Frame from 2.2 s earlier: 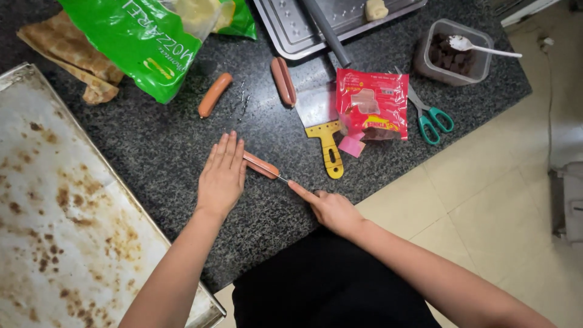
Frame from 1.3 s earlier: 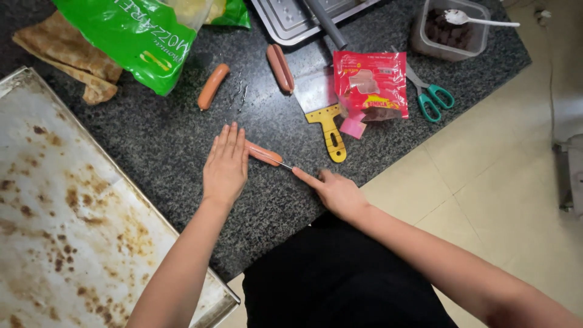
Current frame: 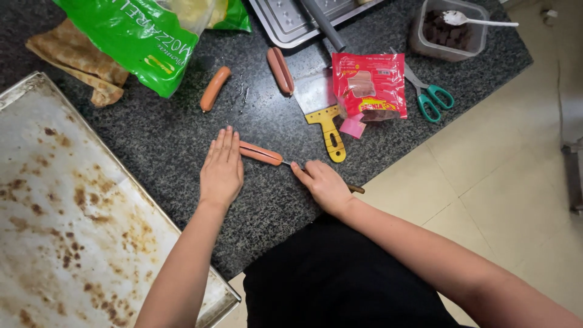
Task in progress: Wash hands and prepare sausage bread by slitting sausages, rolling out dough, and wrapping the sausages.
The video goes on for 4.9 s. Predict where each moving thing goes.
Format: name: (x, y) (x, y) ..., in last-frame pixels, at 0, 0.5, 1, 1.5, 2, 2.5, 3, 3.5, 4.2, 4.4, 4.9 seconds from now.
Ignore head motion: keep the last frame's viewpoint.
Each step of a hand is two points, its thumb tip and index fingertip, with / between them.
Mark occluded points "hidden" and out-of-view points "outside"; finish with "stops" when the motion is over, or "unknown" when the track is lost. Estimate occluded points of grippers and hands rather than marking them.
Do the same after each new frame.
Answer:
long knife with wooden handle: (288, 163) (296, 170) (314, 148) (282, 150) (304, 143) (323, 127) (349, 125) (306, 153) (304, 161) stops
sausage: (261, 153) (265, 155) (269, 149) (269, 151) (284, 152) (284, 133) (263, 79) stops
sausage: (214, 88) (214, 88) (214, 88) (214, 88) (214, 88) (214, 88) (222, 82) (256, 149) (270, 142) (270, 142) (265, 146)
left hand: (238, 156)/(235, 132) (262, 155)/(253, 154) (263, 150)/(256, 152) (270, 152)/(260, 152) (281, 155)/(283, 149) (278, 137)/(281, 130) (237, 78)/(226, 67) (261, 141)/(245, 144) (278, 146)/(265, 141) (274, 145)/(252, 139) (270, 150)/(239, 140)
right hand: (308, 182)/(292, 163) (310, 186)/(300, 171) (323, 169)/(326, 157) (279, 161)/(283, 153) (299, 154)/(302, 163) (312, 146)/(309, 138) (348, 152)/(344, 134) (323, 175)/(316, 156) (321, 180)/(314, 165) (324, 180)/(315, 165) (327, 185)/(314, 163)

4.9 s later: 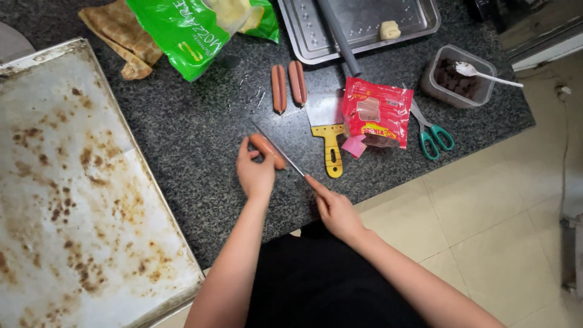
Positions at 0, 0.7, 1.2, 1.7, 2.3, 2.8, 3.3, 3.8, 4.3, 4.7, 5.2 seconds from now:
long knife with wooden handle: (300, 172) (293, 176) (293, 177) (291, 175) (286, 173) (283, 171) (282, 172) (284, 172) (284, 172) stops
left hand: (271, 154)/(245, 139) (267, 157)/(241, 140) (268, 156)/(242, 138) (269, 157)/(244, 139) (268, 158)/(245, 140) (265, 158)/(245, 140) (243, 145)/(246, 122) (238, 152)/(248, 126) (235, 152)/(249, 127) (235, 154)/(249, 126) (267, 157)/(260, 153)
right hand: (317, 197)/(309, 174) (312, 203)/(300, 179) (312, 204)/(299, 179) (309, 203)/(296, 177) (305, 199)/(293, 173) (302, 197)/(290, 171) (301, 198)/(289, 174) (302, 195)/(288, 175) (301, 194)/(288, 174) (301, 193)/(288, 173) (298, 188)/(292, 176)

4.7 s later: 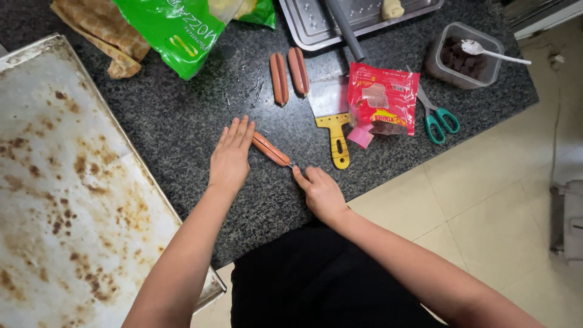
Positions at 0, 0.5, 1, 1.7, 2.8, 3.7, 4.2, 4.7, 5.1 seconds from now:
long knife with wooden handle: (290, 165) (295, 167) (291, 160) (380, 112) (412, 21) stops
sausage: (271, 149) (272, 149) (270, 149) (259, 131) (259, 92) stops
piece of dough: hidden hidden hidden outside outside outside (329, 132) (237, 185) (284, 171)
left hand: (239, 151)/(251, 121) (272, 152)/(263, 148) (269, 154)/(270, 146) (251, 134)/(253, 131) (261, 153)/(217, 121) (262, 149)/(217, 113) (294, 139)/(295, 133) (235, 164)/(244, 171) (303, 161)/(286, 153)
right hand: (310, 187)/(295, 168) (306, 182)/(300, 170) (308, 178)/(301, 169) (378, 96)/(371, 87) outside outside (321, 114)/(315, 120) (283, 187)/(289, 166) (317, 180)/(323, 163)

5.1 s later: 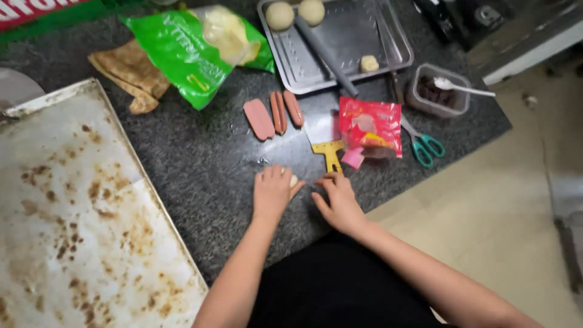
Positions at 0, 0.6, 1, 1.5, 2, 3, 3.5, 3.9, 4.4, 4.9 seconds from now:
piece of dough: (284, 182) (264, 187) (264, 188) (263, 184) (258, 195) (257, 196) (248, 206) (255, 202) stops
gray rolling pin: (326, 56) (326, 56) (326, 56) (328, 52) (337, 115) (315, 138) (326, 153) (254, 204) (246, 193) (243, 184)
yellow-handled dough scraper: (327, 147) (332, 135) stops
left hand: (302, 178)/(286, 170) (285, 183)/(259, 174) (284, 185)/(261, 183) (286, 176)/(261, 156) (292, 188)/(277, 159) (274, 185)/(248, 157) (289, 182)/(268, 155) (213, 209)/(190, 188) (214, 187)/(189, 173) (214, 177)/(187, 161)
right hand: (316, 194)/(321, 178) (331, 164)/(332, 160) (329, 138)/(328, 135) (339, 80)/(345, 62) (331, 152)/(337, 139) (321, 174)/(323, 165) (333, 186)/(333, 176) (291, 194)/(280, 182) (256, 176)/(253, 147) (256, 159)/(254, 131)

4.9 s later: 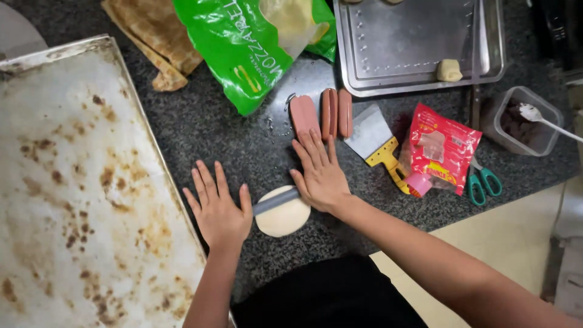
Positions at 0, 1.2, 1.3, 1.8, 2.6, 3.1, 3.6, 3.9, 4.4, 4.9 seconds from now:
piece of dough: (282, 211) (289, 209) (289, 210) (290, 208) (288, 205) (290, 206) (289, 207) (288, 201) (288, 206) (290, 208)
gray rolling pin: (276, 200) (273, 195) (278, 203) (279, 201) (280, 199) (294, 235) (304, 255) (297, 236) (299, 247) (304, 249)
left hand: (244, 187)/(215, 163) (243, 160)/(208, 133) (247, 174)/(214, 147) (250, 178)/(209, 154) (246, 175)/(213, 152) (270, 237)/(251, 217) (268, 238)/(257, 232) (256, 218)/(234, 198) (263, 236)/(237, 211) (267, 239)/(239, 218)
right hand: (293, 173)/(298, 140) (284, 151)/(285, 120) (289, 162)/(291, 132) (287, 162)/(286, 130) (292, 161)/(299, 130) (323, 218)/(319, 205) (333, 235)/(323, 225) (318, 203)/(320, 176) (313, 196)/(313, 174) (320, 218)/(323, 189)

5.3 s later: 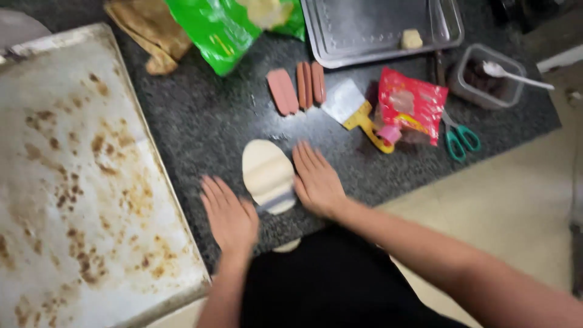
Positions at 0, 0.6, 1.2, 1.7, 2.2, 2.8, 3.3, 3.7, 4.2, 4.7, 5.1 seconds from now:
piece of dough: (269, 176) (272, 183) (271, 188) (270, 186) (271, 181) (275, 179) (275, 179) (277, 179) (274, 183) (259, 190) (259, 187)
gray rolling pin: (277, 200) (281, 222) (287, 176) (290, 174) (302, 160) (314, 152) (287, 149) (252, 193) (240, 196) (215, 198) (212, 197)
left hand: (244, 202)/(218, 183) (257, 231)/(246, 205) (276, 150)/(282, 122) (284, 146)/(301, 114) (307, 131)/(330, 100) (330, 100)/(337, 70) (202, 186)/(171, 177) (260, 202)/(225, 217) (248, 200)/(207, 214) (223, 208)/(187, 221) (227, 211)/(211, 212)
right hand: (296, 180)/(298, 150) (307, 219)/(311, 188) (294, 204)/(305, 200) (291, 192)/(314, 181) (311, 172)/(346, 158) (343, 157)/(363, 143) (326, 165)/(320, 147) (255, 172)/(249, 179) (211, 187)/(177, 181) (164, 202)/(129, 187) (195, 183)/(182, 168)

